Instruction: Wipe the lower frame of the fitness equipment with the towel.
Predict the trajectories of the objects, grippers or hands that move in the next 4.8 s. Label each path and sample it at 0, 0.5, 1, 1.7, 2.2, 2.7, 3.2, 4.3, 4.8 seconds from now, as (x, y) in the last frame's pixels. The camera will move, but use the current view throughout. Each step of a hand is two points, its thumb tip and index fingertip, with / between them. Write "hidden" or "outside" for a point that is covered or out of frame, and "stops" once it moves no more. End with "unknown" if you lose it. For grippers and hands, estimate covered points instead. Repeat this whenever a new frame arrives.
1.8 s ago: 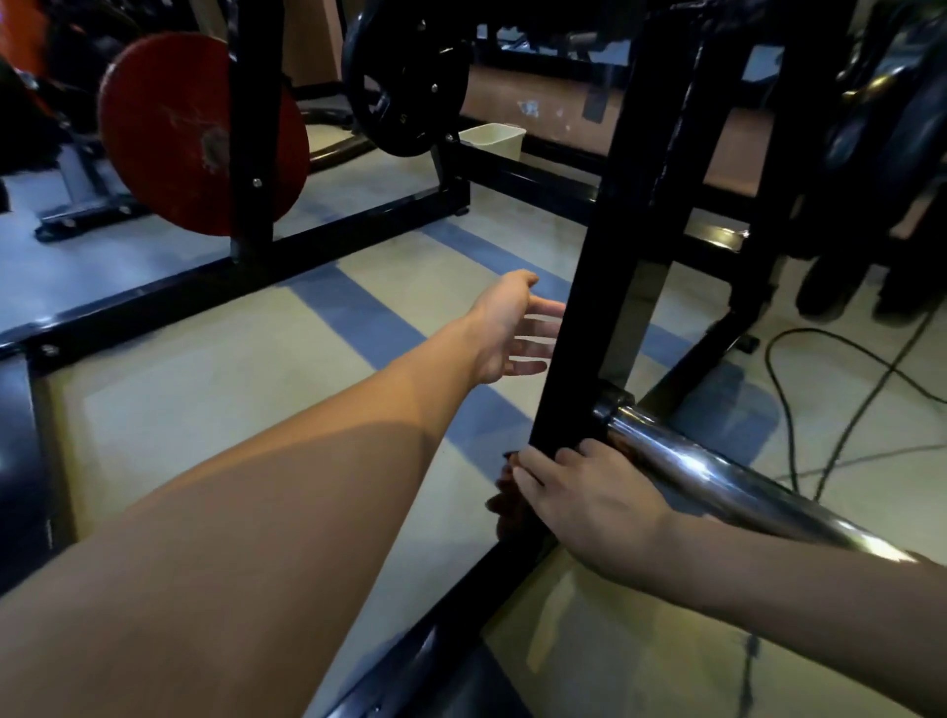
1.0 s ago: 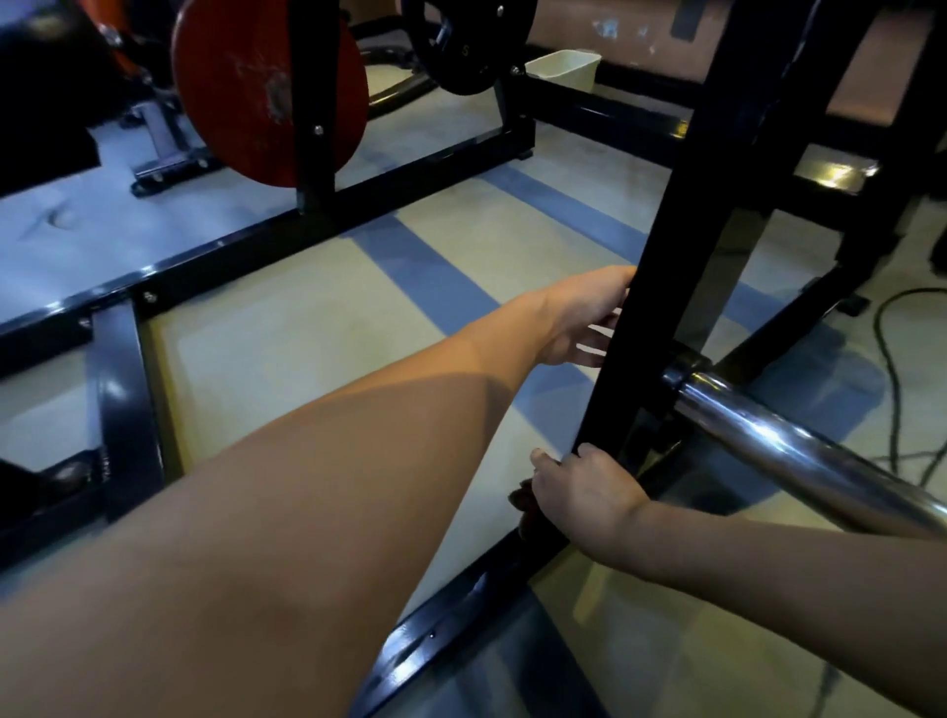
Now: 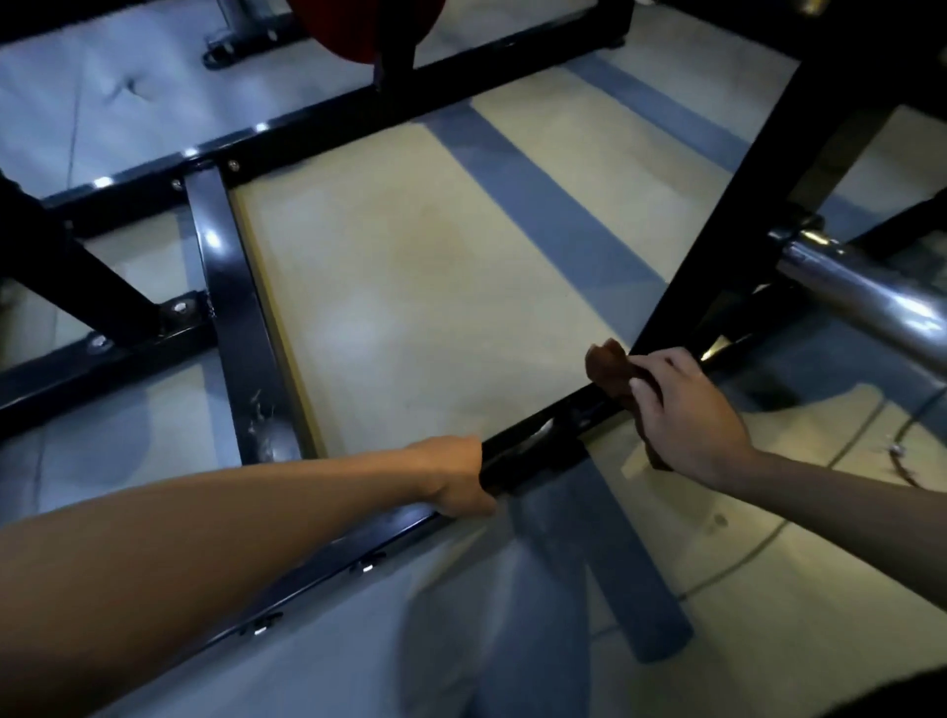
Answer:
brown towel: (618, 378) (603, 389) (610, 384) (572, 404) (569, 399) (571, 400) (565, 413) (575, 395) (544, 425)
left hand: (493, 504)/(478, 468) (441, 527)/(431, 485) (436, 534)/(418, 494) (431, 525)/(418, 502) stops
right hand: (636, 382)/(633, 365) (614, 404)/(613, 373) (628, 400)/(624, 372) (587, 416)/(585, 386) (587, 411)/(586, 385) (593, 410)/(582, 379) (591, 418)/(580, 388) (598, 403)/(590, 378) (565, 432)/(554, 399)

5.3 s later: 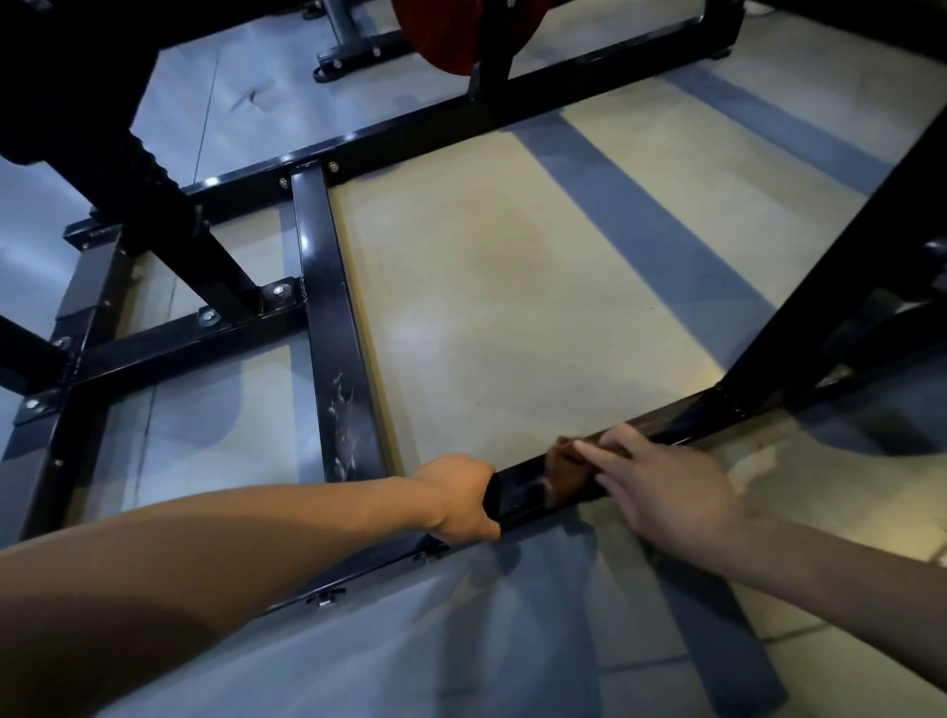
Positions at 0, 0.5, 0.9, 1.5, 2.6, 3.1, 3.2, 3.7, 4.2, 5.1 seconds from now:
brown towel: (570, 471) (528, 483) (669, 407) (685, 408) (511, 469) (600, 429) (501, 478) (612, 410) (633, 416) (538, 453)
left hand: (496, 527)/(479, 501) (495, 528)/(483, 497) (496, 526)/(479, 503) (498, 523)/(477, 501) (415, 555)/(418, 507) (452, 548)/(435, 517) (444, 555)/(434, 519) (449, 543)/(437, 511) (448, 544)/(434, 515) (445, 537)/(433, 513)
right hand: (597, 475)/(574, 439) (552, 483)/(536, 448) (694, 416)/(697, 393) (712, 413)/(715, 396) (543, 481)/(531, 452) (616, 451)/(621, 417) (521, 497)/(521, 454) (634, 404)/(630, 387) (662, 431)/(660, 402) (557, 473)/(560, 429)

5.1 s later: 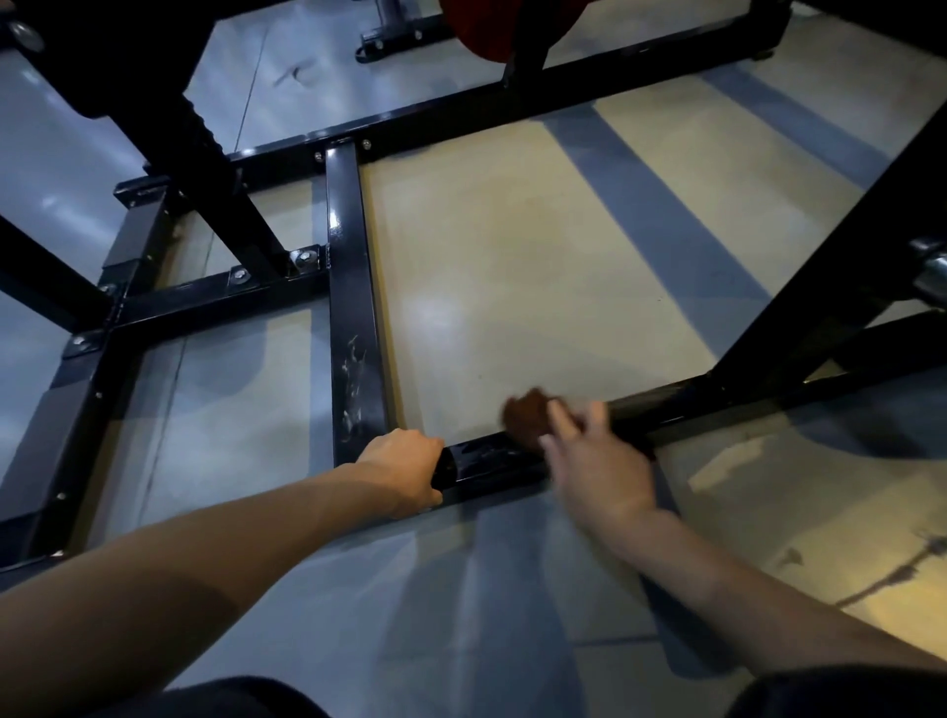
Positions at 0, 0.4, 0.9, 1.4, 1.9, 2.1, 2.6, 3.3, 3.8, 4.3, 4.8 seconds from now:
brown towel: (530, 419) (677, 385) (573, 418) (518, 451) (522, 459) (525, 461) (621, 381) (620, 403) (538, 427) (534, 424) (582, 401)
left hand: (437, 488)/(428, 466) (438, 489)/(429, 464) (436, 489)/(432, 465) (444, 492)/(432, 467) (504, 386)/(499, 427) (502, 416)/(499, 424) (470, 424)/(459, 407) (445, 489)/(443, 463) stops
right hand: (545, 437)/(553, 400) (695, 400)/(707, 380) (596, 431)/(596, 398) (530, 442)/(527, 423) (522, 446)/(515, 421) (504, 479)/(544, 398) (630, 416)/(633, 360) (654, 452)/(643, 393) (581, 452)/(552, 397) (552, 452)/(543, 411) (603, 433)/(586, 391)

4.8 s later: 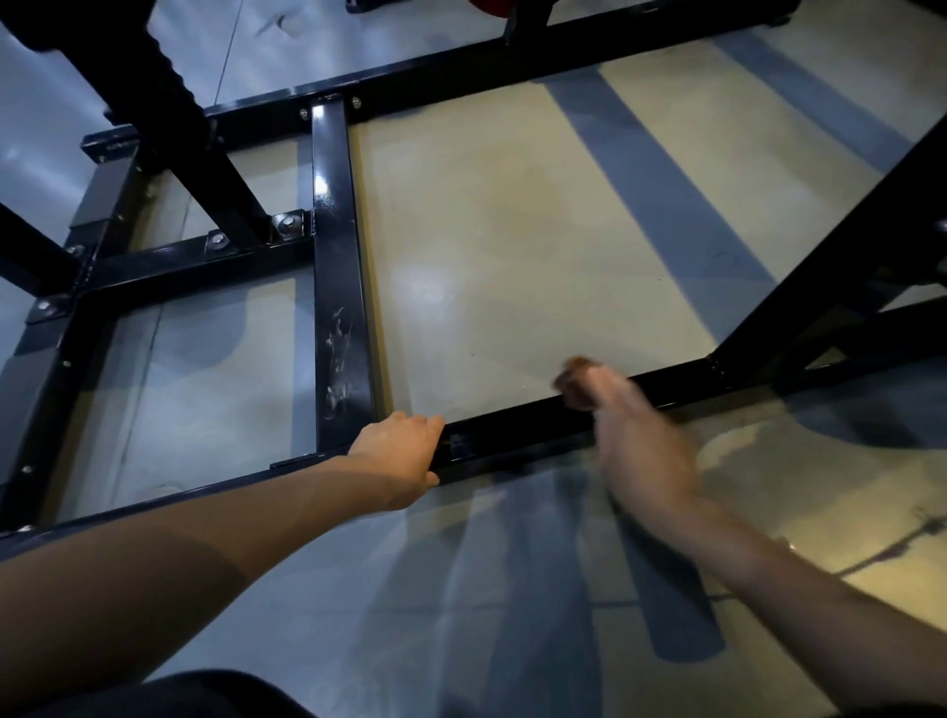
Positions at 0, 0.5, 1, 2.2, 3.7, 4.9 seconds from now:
brown towel: (577, 383) (649, 367) (516, 393) (443, 155) (468, 175) (493, 190)
left hand: (438, 472)/(431, 440) (446, 478)/(431, 392) (356, 404)/(366, 393) (396, 96)/(401, 103) (466, 94)/(467, 103) (410, 103)/(411, 99)
right hand: (598, 417)/(582, 373) (665, 406)/(666, 365) (546, 422)/(528, 379) (446, 67)/(414, 135) (482, 84)/(463, 108) (571, 145)/(550, 137)

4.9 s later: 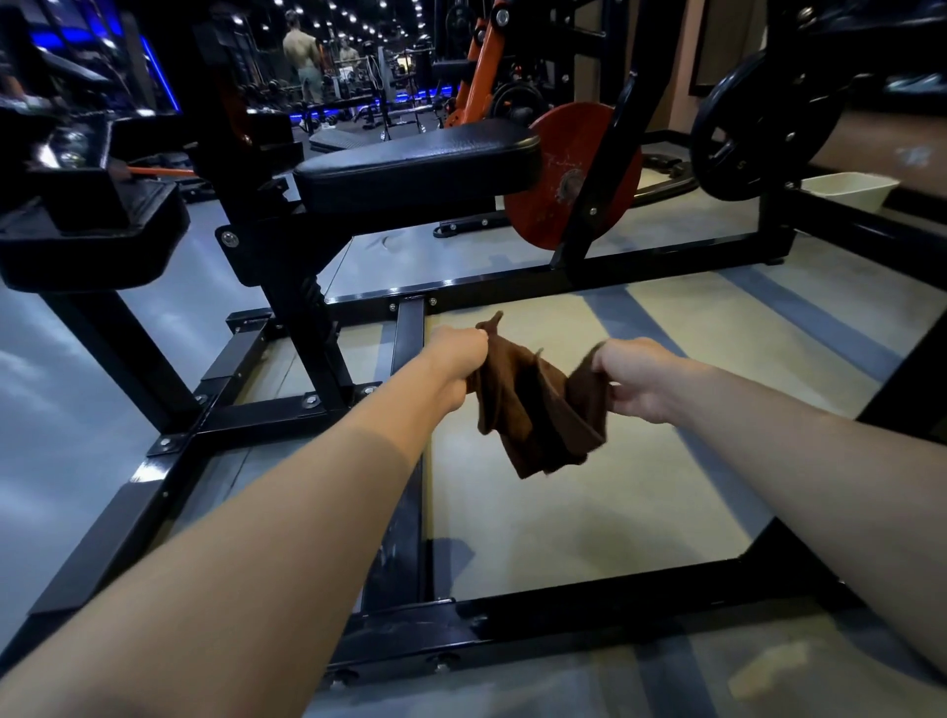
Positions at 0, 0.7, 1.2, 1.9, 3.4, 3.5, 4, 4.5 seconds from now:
brown towel: (540, 403) (529, 421) (523, 400) (523, 409) (513, 404) (515, 393) (519, 422) (525, 419)
left hand: (486, 343)/(487, 342) (487, 322)/(501, 324) (509, 345)/(516, 363) (475, 367)/(467, 370) (479, 340)/(476, 353) (484, 348)/(484, 346) (501, 382)/(476, 349) (485, 413)/(490, 404)
right hand: (599, 377)/(584, 370) (515, 367)/(508, 375) (547, 342)/(516, 353) (571, 358)/(550, 345) (547, 354)/(539, 356) (547, 337)/(559, 325) (508, 408)/(508, 392) (540, 423)/(547, 435)

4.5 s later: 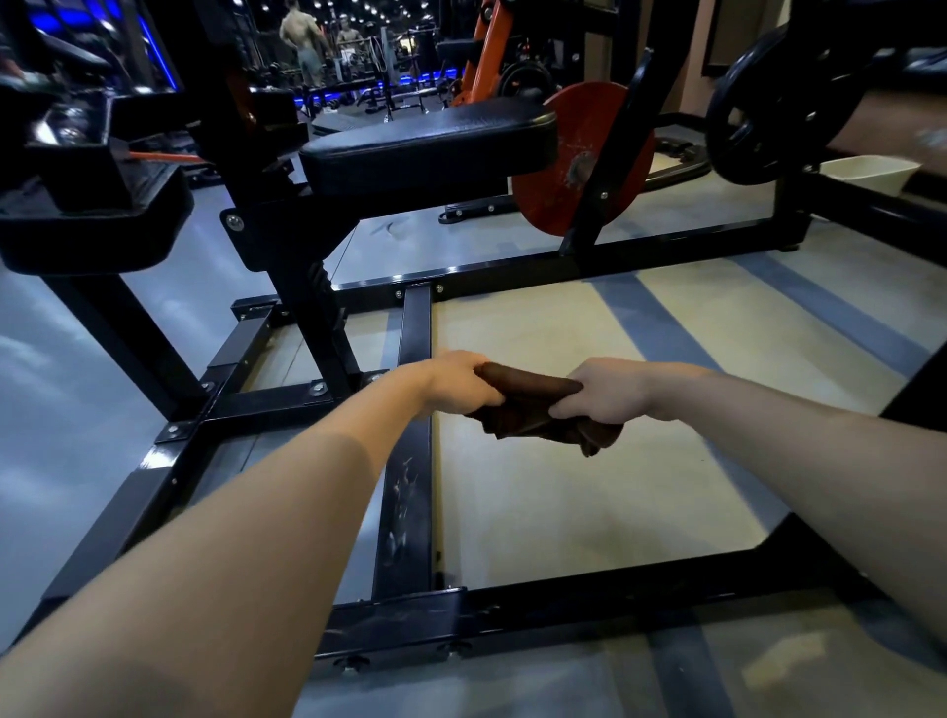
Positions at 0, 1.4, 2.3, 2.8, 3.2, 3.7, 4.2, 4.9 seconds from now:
brown towel: (540, 407) (565, 430) (690, 541) (550, 605) (680, 561) (735, 552) (520, 593) (503, 596)
left hand: (499, 401)/(504, 392) (550, 409)/(549, 415) (524, 615)/(506, 557) (473, 641)/(471, 607) (475, 639)/(474, 606) (474, 640)/(473, 607) (436, 661)/(447, 568) (388, 650)/(361, 610)
right hand: (556, 412)/(563, 424) (547, 431)/(531, 405) (704, 569)/(709, 528) (578, 631)/(556, 578) (691, 596)/(694, 563) (767, 577)/(765, 556) (535, 613)/(525, 569) (532, 611)/(517, 580)

